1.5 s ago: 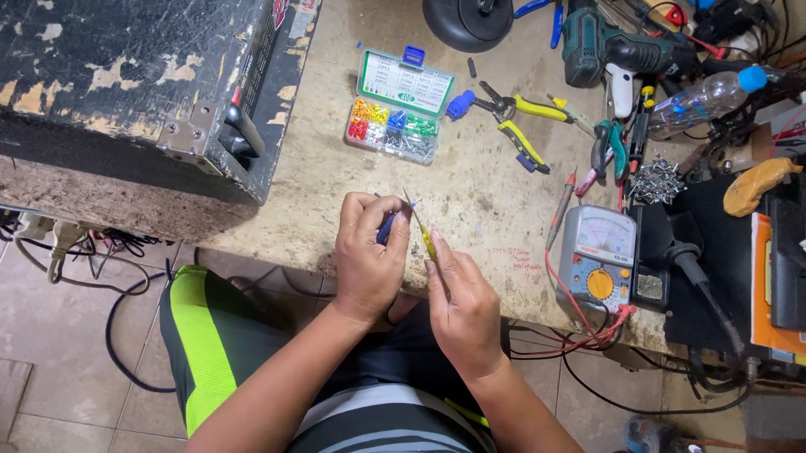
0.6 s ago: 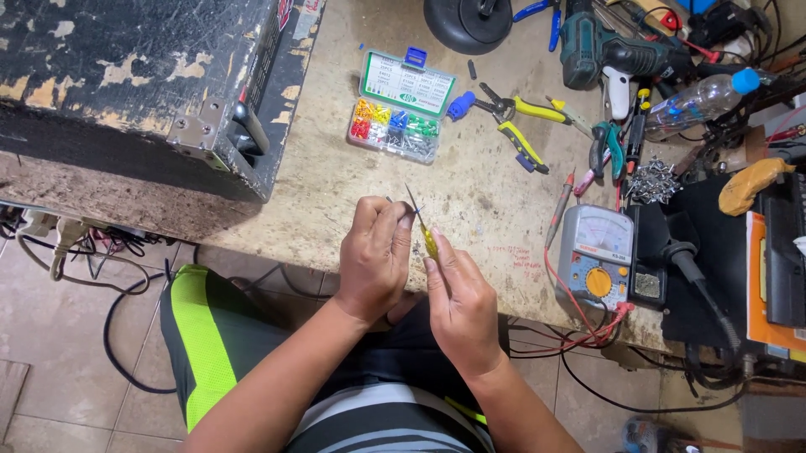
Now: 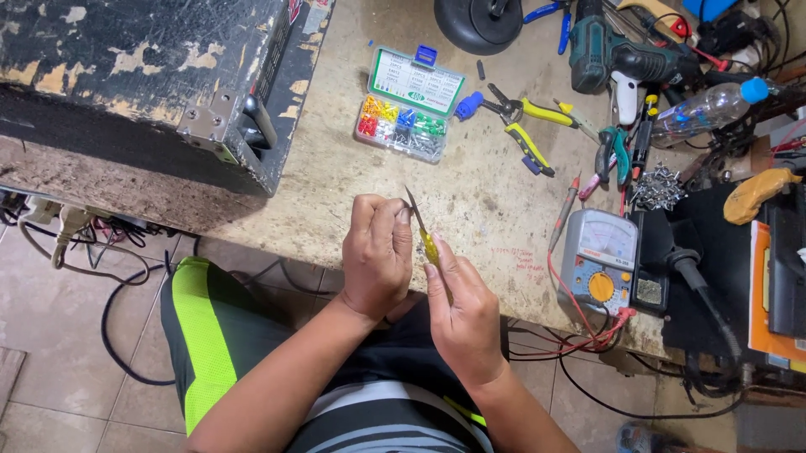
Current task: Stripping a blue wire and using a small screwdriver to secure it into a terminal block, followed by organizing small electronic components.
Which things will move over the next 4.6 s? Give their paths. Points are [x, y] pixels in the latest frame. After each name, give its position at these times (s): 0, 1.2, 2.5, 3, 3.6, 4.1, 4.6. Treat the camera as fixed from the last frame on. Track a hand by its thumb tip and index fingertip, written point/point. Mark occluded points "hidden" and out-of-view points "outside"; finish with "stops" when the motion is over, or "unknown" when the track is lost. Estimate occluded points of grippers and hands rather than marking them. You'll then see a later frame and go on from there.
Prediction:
yellow utility knife: [429, 245] [470, 231] [506, 207] stops
blue cable: [408, 211] [417, 210] [438, 246] [431, 273] [438, 282] [432, 288] [428, 286]
left hand: [401, 216]/[406, 207] [407, 206]/[412, 225] [435, 250]/[442, 254] [434, 276]/[434, 275] [431, 301]/[437, 297] [431, 292]/[433, 291] [421, 301]/[432, 294]
right hand: [430, 271]/[435, 237] [471, 252]/[474, 220] [446, 244]/[447, 239] [439, 272]/[441, 269] [447, 298]/[444, 312] [441, 301]/[437, 293] [446, 298]/[436, 299]

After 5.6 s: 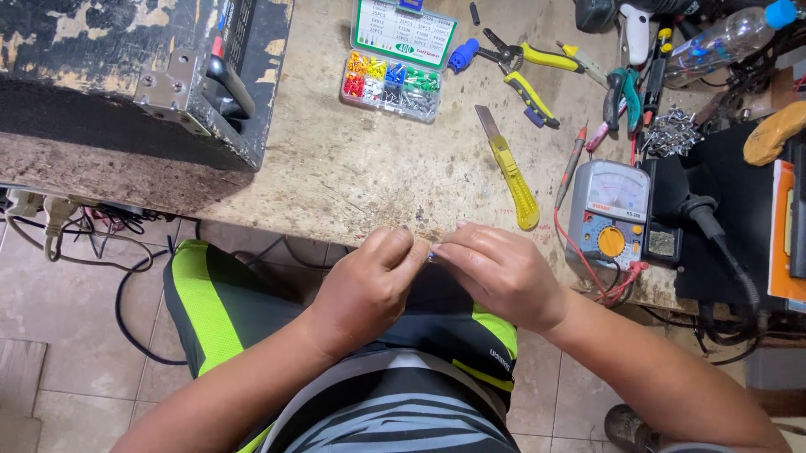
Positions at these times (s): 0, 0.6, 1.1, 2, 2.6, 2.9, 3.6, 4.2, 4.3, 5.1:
blue cable: [429, 257] [438, 257] [393, 178] [372, 148] [308, 173] [305, 176] [313, 182] [314, 182] [315, 184] [323, 185]
left hand: [411, 258]/[423, 248] [422, 265]/[437, 256] [382, 187]/[392, 175] [365, 153]/[375, 150] [352, 0]/outside outside [356, 10]/[366, 11] [351, 11]/[361, 11] [351, 11]/[360, 11] [352, 18]/[364, 19]
right hand: [445, 259]/[437, 250] [455, 253]/[469, 288] [492, 156]/[513, 113] [423, 125]/[418, 122] [396, 65]/[401, 65] [394, 66]/[398, 68] [390, 69]/[396, 68] [399, 58]/[392, 50] [407, 60]/[398, 57] [389, 66]/[392, 67]

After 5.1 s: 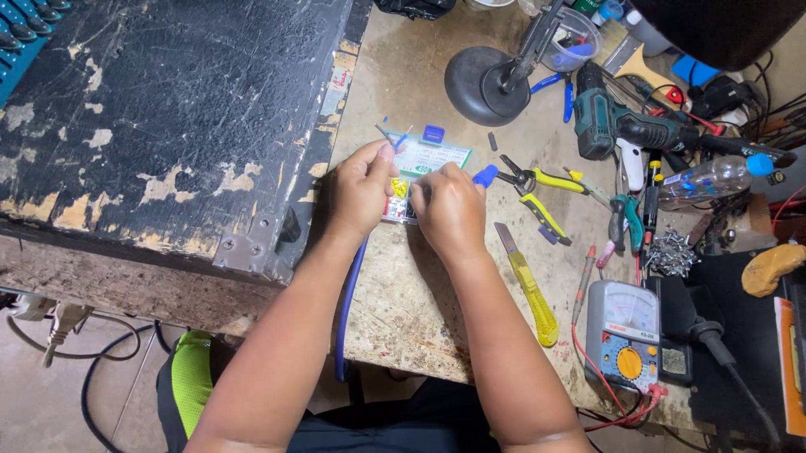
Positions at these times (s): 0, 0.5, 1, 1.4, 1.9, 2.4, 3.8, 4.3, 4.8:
small blue wire ferrule: hidden [428, 185] [457, 188] [466, 191] [455, 195] [448, 197] [450, 196] [454, 195] [441, 195]
left hand: [390, 149]/[398, 147] [397, 156]/[401, 152] [420, 169]/[424, 158] [428, 182]/[434, 175] [431, 188]/[436, 181] [434, 194]/[444, 185] [440, 199]/[445, 189] [447, 201]/[454, 187] [440, 202]/[446, 188]
right hand: [419, 189]/[421, 189] [439, 185]/[437, 187] [460, 196]/[460, 185] [467, 198]/[485, 163] [456, 200]/[473, 164] [447, 206]/[461, 170] [449, 202]/[453, 187] [449, 197]/[451, 190] [439, 220]/[436, 205]

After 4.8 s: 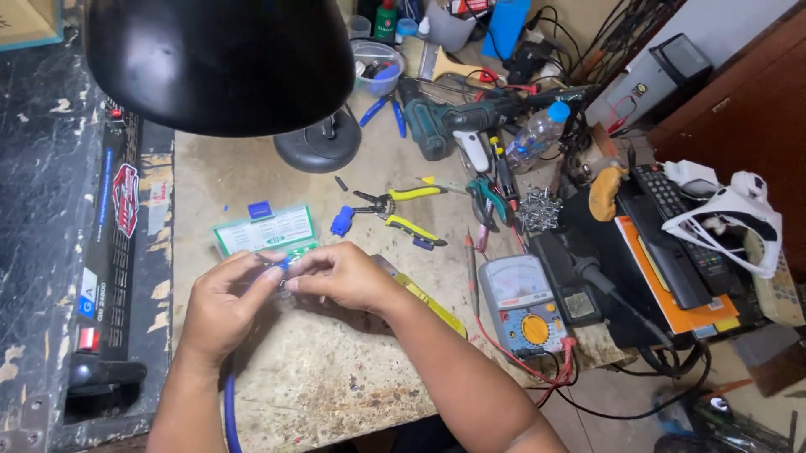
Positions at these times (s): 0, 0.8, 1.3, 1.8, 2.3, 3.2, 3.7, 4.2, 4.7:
blue cable: [229, 396] [220, 384] [220, 378] [281, 362] [275, 368] [254, 396] [322, 402] [354, 367] [379, 338]
small blue wire ferrule: [285, 263] hidden hidden hidden hidden [246, 247] [330, 315] hidden hidden
left hand: [284, 271]/[284, 255] [203, 295]/[216, 307] [137, 285]/[150, 290] [76, 309]/[84, 308] outside [245, 264]/[245, 246] [324, 334]/[332, 316] unknown
right hand: [293, 286]/[289, 272] outside outside outside outside outside outside unknown

